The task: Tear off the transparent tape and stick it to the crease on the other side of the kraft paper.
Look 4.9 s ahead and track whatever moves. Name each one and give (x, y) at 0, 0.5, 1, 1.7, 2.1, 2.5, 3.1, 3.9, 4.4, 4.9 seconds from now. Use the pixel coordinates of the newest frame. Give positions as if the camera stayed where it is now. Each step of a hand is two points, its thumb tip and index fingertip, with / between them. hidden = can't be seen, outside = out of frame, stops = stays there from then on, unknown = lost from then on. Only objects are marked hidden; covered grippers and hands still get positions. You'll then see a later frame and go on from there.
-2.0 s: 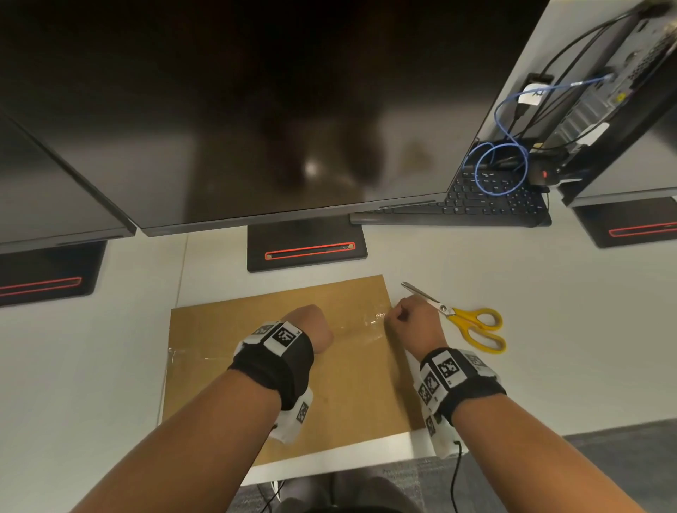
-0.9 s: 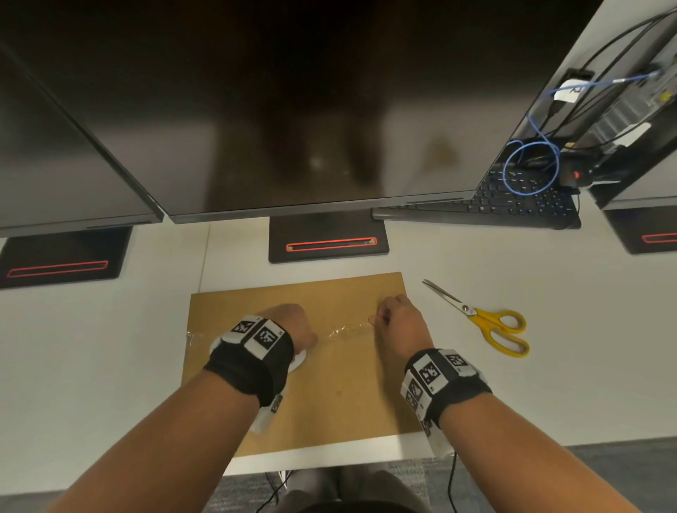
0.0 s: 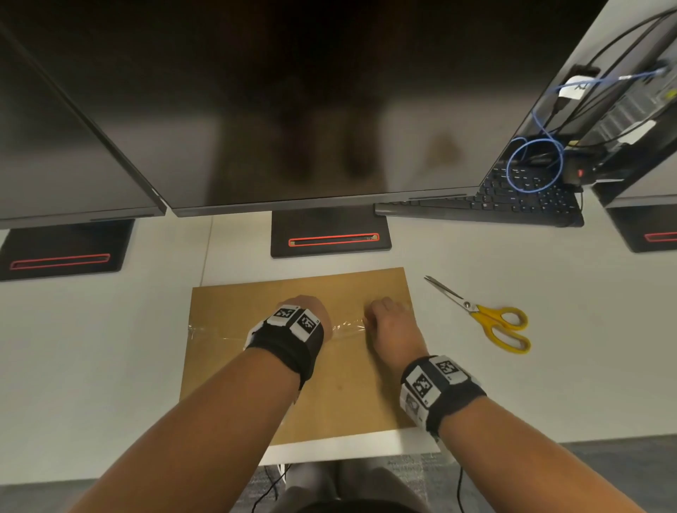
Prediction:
roll of transparent tape: (287, 346) (286, 348) (246, 341) (251, 337) stops
yellow-handled scissors: (483, 315) (483, 315) (483, 315) (483, 315) (483, 315) (483, 315) (483, 315) (483, 315) (477, 312) (450, 296)
left hand: (317, 328)/(312, 334) (327, 334)/(299, 357) (272, 328)/(250, 339) (268, 335)/(261, 338) (277, 324)/(265, 332) (262, 350)/(256, 350) (325, 371)/(327, 329) (341, 347)/(344, 318) (378, 347)/(372, 305) (361, 335)/(353, 293)
right hand: (370, 318)/(371, 315) (329, 332)/(332, 337) (316, 333)/(331, 339) (292, 338)/(328, 325) (294, 341)/(329, 324) (299, 344)/(331, 329) (355, 322)/(357, 324) (422, 301)/(417, 296) (474, 315)/(476, 301) (453, 296)/(448, 292)

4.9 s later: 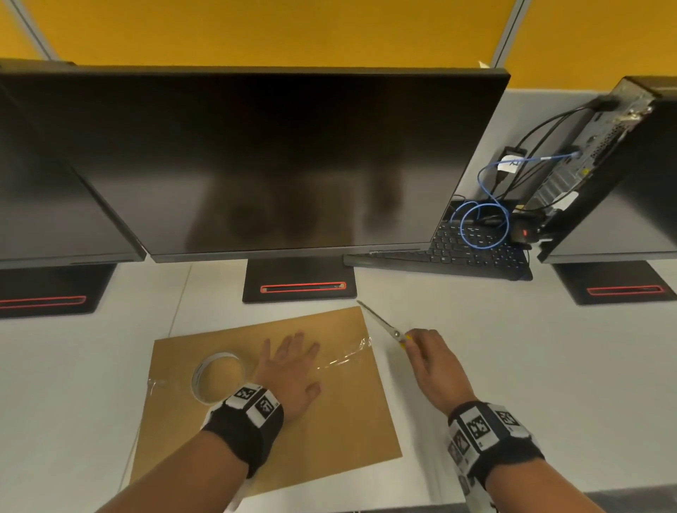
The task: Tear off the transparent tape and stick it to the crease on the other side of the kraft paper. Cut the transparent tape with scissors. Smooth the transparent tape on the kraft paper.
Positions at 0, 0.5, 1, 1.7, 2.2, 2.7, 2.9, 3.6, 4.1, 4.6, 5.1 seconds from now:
roll of transparent tape: (220, 379) (227, 382) (224, 382) (222, 378) (223, 376) (220, 378) (217, 369) (222, 330) (221, 320) stops
yellow-handled scissors: (407, 343) (306, 367) (309, 386) (298, 394) (301, 393) (301, 393) (301, 392) (311, 321) (296, 311) (302, 316) (302, 316)
left hand: (323, 381)/(318, 338) (230, 415)/(235, 342) (219, 416)/(233, 347) (226, 408)/(234, 350) (229, 404)/(237, 346) (228, 405)/(235, 347) (227, 393)/(228, 339) (241, 349)/(218, 304) (243, 339)/(231, 295) (288, 414)/(285, 368) (296, 423)/(286, 369)
right hand: (408, 342)/(406, 338) (329, 382)/(303, 360) (329, 405)/(304, 373) (319, 403)/(290, 384) (320, 397)/(295, 385) (315, 397)/(294, 385) (318, 393)/(294, 383) (330, 328)/(320, 323) (314, 317)/(303, 307) (288, 383)/(292, 389) (344, 353)/(337, 355)

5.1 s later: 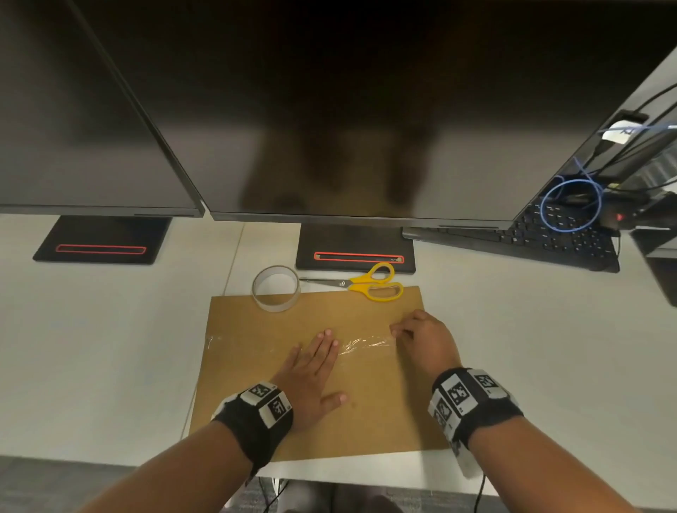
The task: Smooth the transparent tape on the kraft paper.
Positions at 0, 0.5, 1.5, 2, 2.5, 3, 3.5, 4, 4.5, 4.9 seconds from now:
roll of transparent tape: (276, 289) (276, 289) (276, 289) (276, 289) (285, 289) (192, 311) (155, 346) stops
left hand: (350, 396)/(337, 340) (338, 402)/(327, 365) (286, 386)/(245, 322) (281, 373)/(250, 318) (280, 314)/(289, 307) (198, 329)/(205, 326) (163, 367)/(168, 360) (294, 366)/(302, 323) (341, 362)/(348, 326) (343, 361)/(348, 324)
right hand: (397, 330)/(389, 331) (356, 352)/(351, 349) (307, 350)/(327, 360) (301, 352)/(324, 358) (298, 353)/(301, 327) (265, 352)/(259, 333) (242, 360)/(232, 328) (315, 329)/(312, 319) (382, 301)/(370, 277) (375, 300)/(365, 279)

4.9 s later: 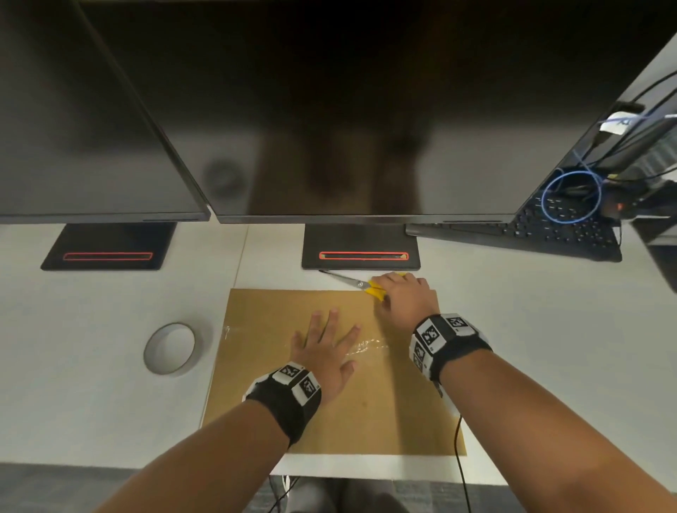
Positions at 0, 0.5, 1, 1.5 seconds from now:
yellow-handled scissors: (373, 289) (418, 306) (482, 351) (485, 366)
left hand: (354, 359)/(357, 322) (373, 355)/(362, 321) (388, 361)/(407, 331) (400, 365)/(406, 327)
right hand: (383, 298)/(372, 276) (420, 314)/(423, 301) (487, 362)/(491, 357) (493, 373)/(493, 367)

